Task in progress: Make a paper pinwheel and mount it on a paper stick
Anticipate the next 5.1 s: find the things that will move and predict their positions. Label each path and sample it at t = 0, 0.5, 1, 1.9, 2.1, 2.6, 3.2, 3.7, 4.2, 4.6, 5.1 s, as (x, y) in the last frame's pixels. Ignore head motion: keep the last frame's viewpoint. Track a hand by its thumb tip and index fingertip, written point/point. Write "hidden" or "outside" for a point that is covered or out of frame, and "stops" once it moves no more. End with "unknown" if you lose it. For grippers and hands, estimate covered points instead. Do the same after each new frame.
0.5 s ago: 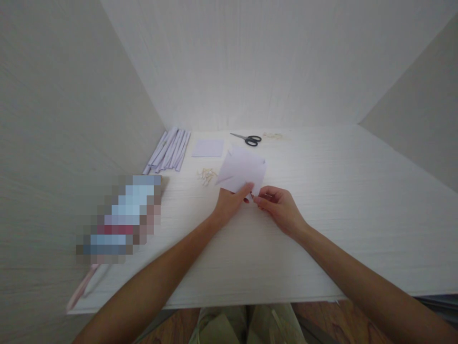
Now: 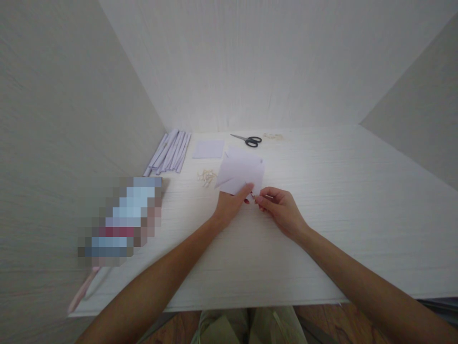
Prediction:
pale lavender paper square with diagonal slits: (240, 173) (242, 174) (243, 174) (243, 173) (243, 173) (245, 172) (246, 172) (246, 174) (247, 171) stops
left hand: (253, 184)/(250, 187) (253, 185)/(251, 190) (254, 186)/(252, 189) (254, 186)/(252, 189) (255, 186)/(253, 191) (257, 193)/(257, 194) (258, 193)/(258, 197) (257, 194)/(257, 196) (257, 195)/(257, 196) (254, 186)/(252, 186) (256, 187)/(253, 188)

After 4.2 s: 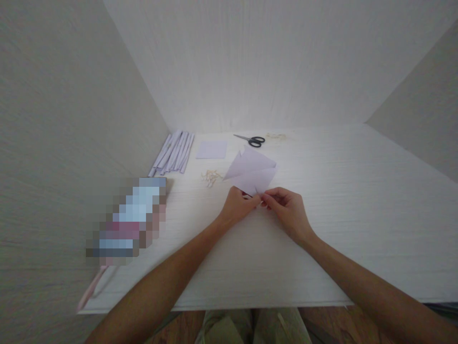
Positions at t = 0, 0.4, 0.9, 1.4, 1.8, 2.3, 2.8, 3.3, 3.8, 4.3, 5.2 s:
left hand: (260, 196)/(261, 196) (258, 186)/(256, 186) (260, 188)/(256, 188) (260, 188)/(257, 189) (260, 187)/(257, 188) (259, 187)/(256, 190) (259, 187)/(257, 192) (258, 186)/(255, 187) (241, 176)/(240, 174) stops

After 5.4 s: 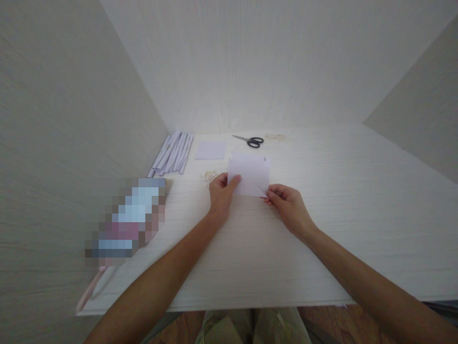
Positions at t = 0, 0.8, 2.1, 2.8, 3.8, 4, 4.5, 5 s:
pale lavender paper square with diagonal slits: (248, 176) (257, 177) (247, 177) (247, 178) (257, 176) (258, 188) (252, 178) (250, 176)
left hand: (240, 176)/(239, 177) (251, 184)/(250, 181) (249, 180)/(243, 172) (249, 180)/(245, 172) (253, 184)/(253, 183) (263, 198)/(260, 184) (256, 187)/(252, 180) (255, 185)/(251, 182)
right hand: (265, 193)/(263, 193) (279, 180)/(281, 185) (254, 204)/(254, 208) (251, 206)/(256, 210) (275, 182)/(277, 186) (280, 179)/(279, 184) (252, 202)/(253, 209) (254, 205)/(250, 209)

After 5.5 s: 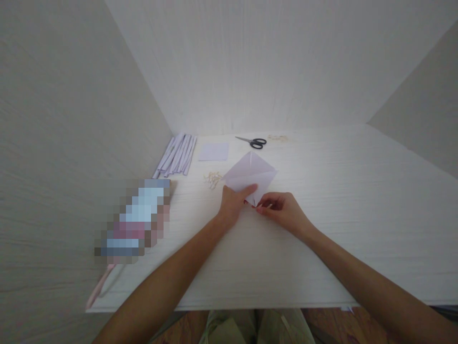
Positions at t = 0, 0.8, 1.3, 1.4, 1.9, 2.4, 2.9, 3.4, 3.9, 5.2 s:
right hand: (257, 209)/(256, 208) (259, 203)/(258, 208) (258, 202)/(257, 209) (258, 203)/(257, 208) (259, 203)/(258, 208) (260, 204)/(257, 204) (256, 201)/(259, 209) (257, 201)/(258, 208) stops

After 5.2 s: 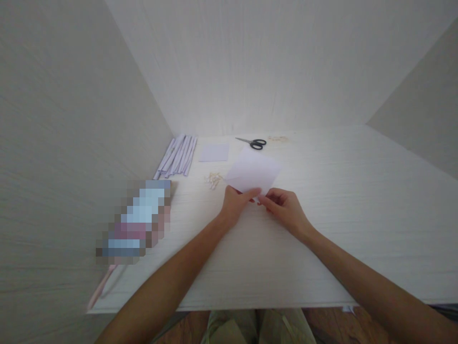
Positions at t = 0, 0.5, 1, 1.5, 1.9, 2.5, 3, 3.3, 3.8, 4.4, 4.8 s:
left hand: (262, 189)/(258, 187) (260, 189)/(257, 191) (260, 188)/(257, 192) (260, 188)/(258, 194) (261, 189)/(258, 194) (261, 188)/(258, 192) (260, 188)/(257, 193) (262, 189)/(259, 194) (263, 189)/(260, 189) (252, 181)/(251, 182) (251, 180)/(249, 177)

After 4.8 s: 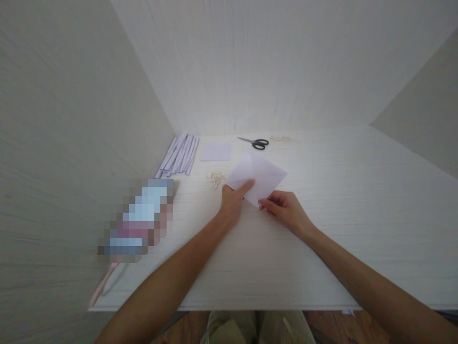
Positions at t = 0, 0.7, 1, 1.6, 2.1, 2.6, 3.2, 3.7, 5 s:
pale lavender paper square with diagonal slits: (255, 178) (252, 176) (255, 179) (258, 182) (259, 183) (263, 185) (265, 185) (266, 186) (269, 188)
left hand: (253, 180)/(251, 178) (250, 178)/(246, 171) (254, 181)/(250, 174) (256, 183)/(253, 178) (259, 186)/(256, 182) (263, 188)/(260, 188) (263, 187)/(260, 190) (264, 189)/(260, 190) (267, 189)/(264, 187)
right hand: (259, 201)/(261, 208) (273, 192)/(275, 200) (273, 194)/(276, 199) (264, 202)/(261, 199) (267, 192)/(267, 197) (270, 188)/(269, 194) (270, 188)/(270, 196) (269, 190)/(269, 197) (272, 188)/(271, 186)

